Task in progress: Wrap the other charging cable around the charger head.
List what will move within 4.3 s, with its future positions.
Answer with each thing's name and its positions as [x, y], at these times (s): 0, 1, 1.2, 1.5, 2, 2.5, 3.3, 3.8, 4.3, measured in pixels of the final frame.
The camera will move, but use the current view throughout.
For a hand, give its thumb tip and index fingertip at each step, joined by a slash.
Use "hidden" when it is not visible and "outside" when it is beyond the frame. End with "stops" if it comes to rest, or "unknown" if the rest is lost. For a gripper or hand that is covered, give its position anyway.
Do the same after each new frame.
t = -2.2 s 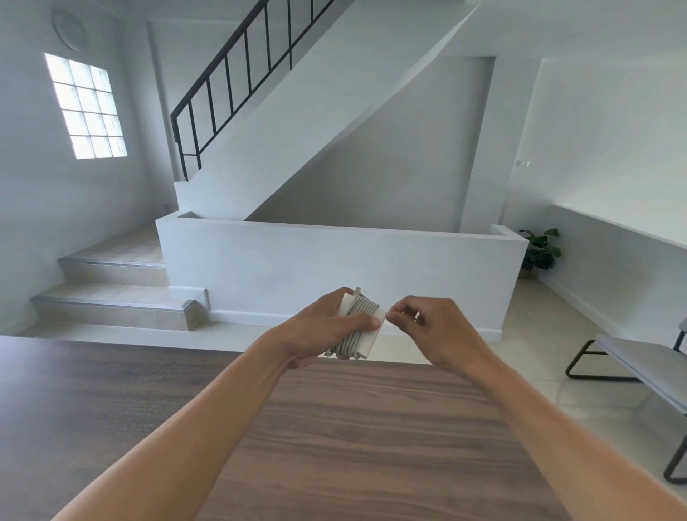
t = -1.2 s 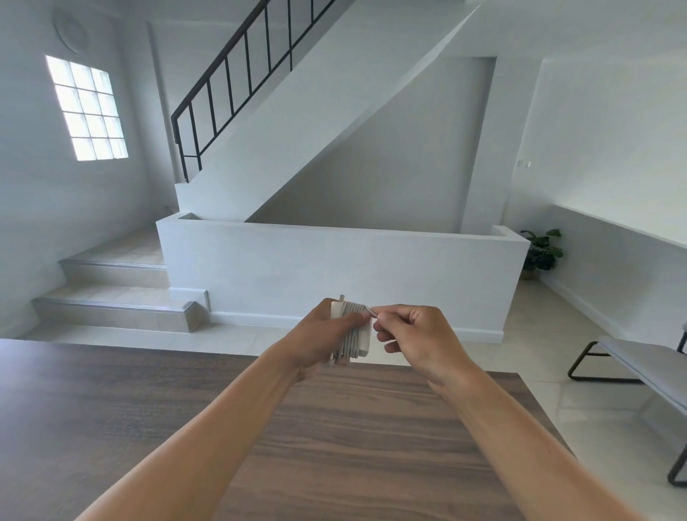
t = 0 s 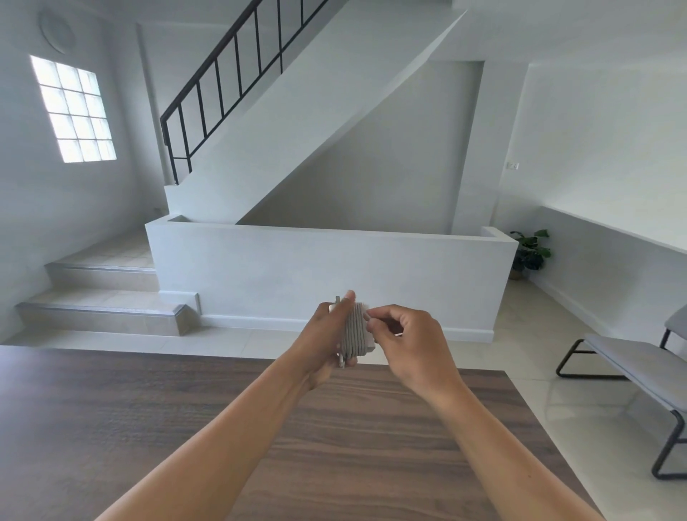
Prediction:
large white charger with wrapped cable: [354, 331] [354, 318] [353, 316] [354, 318] [354, 321] [345, 324] [335, 330] [325, 335] [338, 347]
left hand: [353, 293]/[363, 317] [365, 312]/[364, 291] [365, 309]/[362, 286] [365, 311]/[363, 288] [359, 308]/[364, 295] [346, 309]/[357, 298] [338, 329]/[348, 305] [333, 330]/[338, 308] [339, 333]/[351, 326]
right hand: [372, 318]/[364, 315] [370, 310]/[368, 311] [366, 310]/[367, 310] [366, 310]/[366, 309] [363, 311]/[354, 315] [349, 318]/[345, 309] [337, 329]/[348, 306] [343, 327]/[341, 311] [355, 317]/[342, 318]

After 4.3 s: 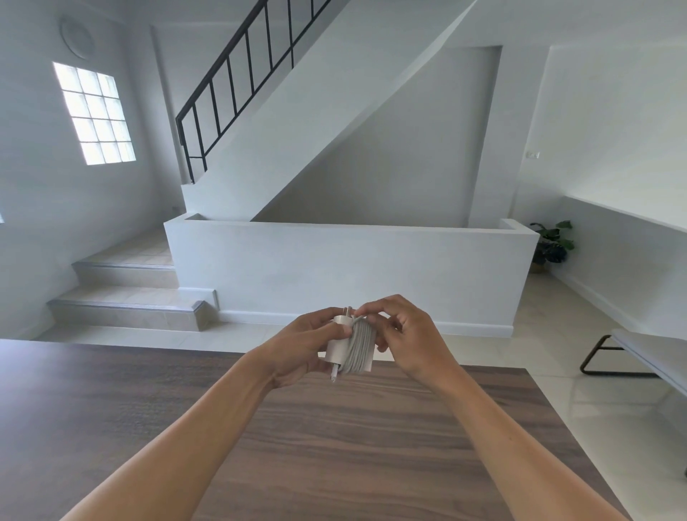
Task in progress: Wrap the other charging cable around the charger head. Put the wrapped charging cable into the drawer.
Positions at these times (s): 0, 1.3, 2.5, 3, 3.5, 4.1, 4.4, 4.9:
large white charger with wrapped cable: [351, 345] [364, 356] [375, 342] [386, 355] [359, 451] outside outside outside
left hand: [352, 331]/[364, 323] [366, 337]/[379, 334] [373, 337]/[386, 316] [371, 346]/[387, 344] [343, 449]/[347, 442] outside outside outside
right hand: [368, 314]/[355, 316] [385, 326]/[360, 325] [393, 318]/[378, 323] [404, 333]/[386, 344] [378, 440]/[365, 439] outside outside outside

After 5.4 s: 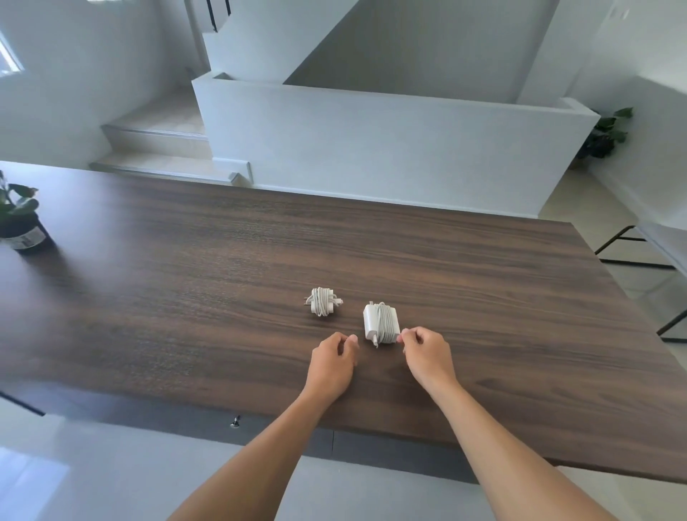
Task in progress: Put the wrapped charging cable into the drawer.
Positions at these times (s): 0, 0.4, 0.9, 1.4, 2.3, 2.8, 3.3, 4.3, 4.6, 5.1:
dark-fronted drawer with white interior: [236, 425] [236, 425] [236, 425] [236, 425] [233, 426] [221, 458] [206, 502] outside outside outside
left hand: [352, 336]/[355, 356] [311, 385]/[318, 421] [205, 499]/[223, 514] [202, 482]/[206, 484] [233, 425]/[230, 428] [221, 458]/[219, 462] [206, 497]/[204, 503] outside outside [169, 443]/[144, 485]
right hand: [406, 333]/[397, 345] [371, 376]/[393, 406] [267, 488]/[280, 510] [228, 456]/[227, 443] [239, 436]/[232, 417] [256, 451]/[257, 432] [257, 503]/[270, 501] outside outside [221, 459]/[247, 470]

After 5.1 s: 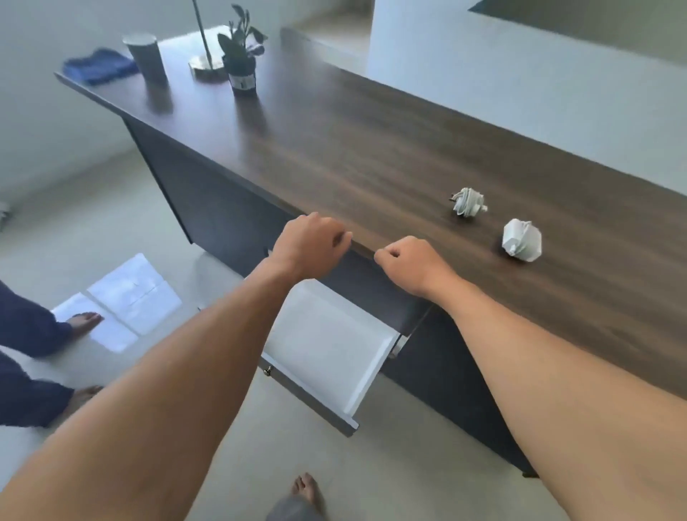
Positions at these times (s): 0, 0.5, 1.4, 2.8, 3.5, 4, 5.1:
large white charger with wrapped cable: [522, 240] [522, 240] [529, 234] [342, 228] [331, 318] [338, 346] [329, 343]
small white charger with wrapped cable: [468, 203] [468, 203] [476, 200] [293, 213] [280, 315] [311, 339] [304, 333]
left hand: [345, 229]/[323, 247] [476, 186]/[481, 160] [474, 213]/[485, 182] [299, 226]/[294, 207] [283, 320]/[276, 308] [307, 338]/[303, 330] [291, 337]/[290, 334]
right hand: [381, 254]/[405, 264] [569, 206]/[577, 204] [514, 222]/[546, 243] [324, 237]/[345, 218] [320, 327]/[333, 310] [330, 352]/[342, 340] [336, 350]/[329, 353]

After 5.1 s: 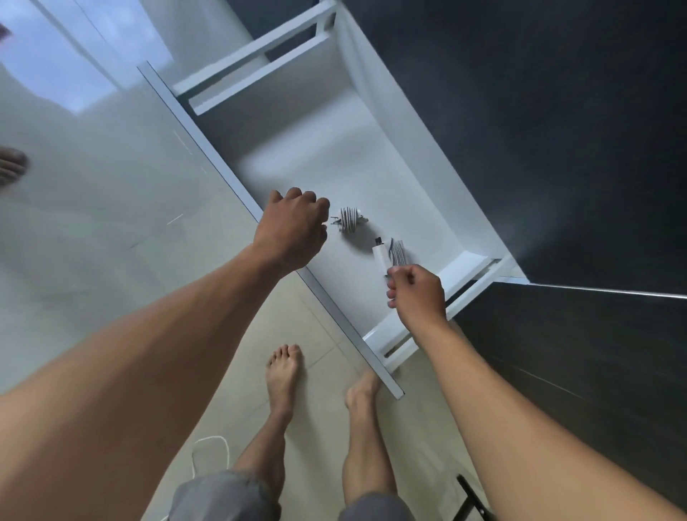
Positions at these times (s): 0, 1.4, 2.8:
dark-fronted drawer with white interior: [288, 252] [371, 193] [422, 154]
left hand: [323, 219]/[321, 211] [369, 155]/[392, 185] [462, 148]/[467, 181]
right hand: [400, 273]/[387, 276] [512, 290]/[435, 283] [567, 269]/[510, 248]

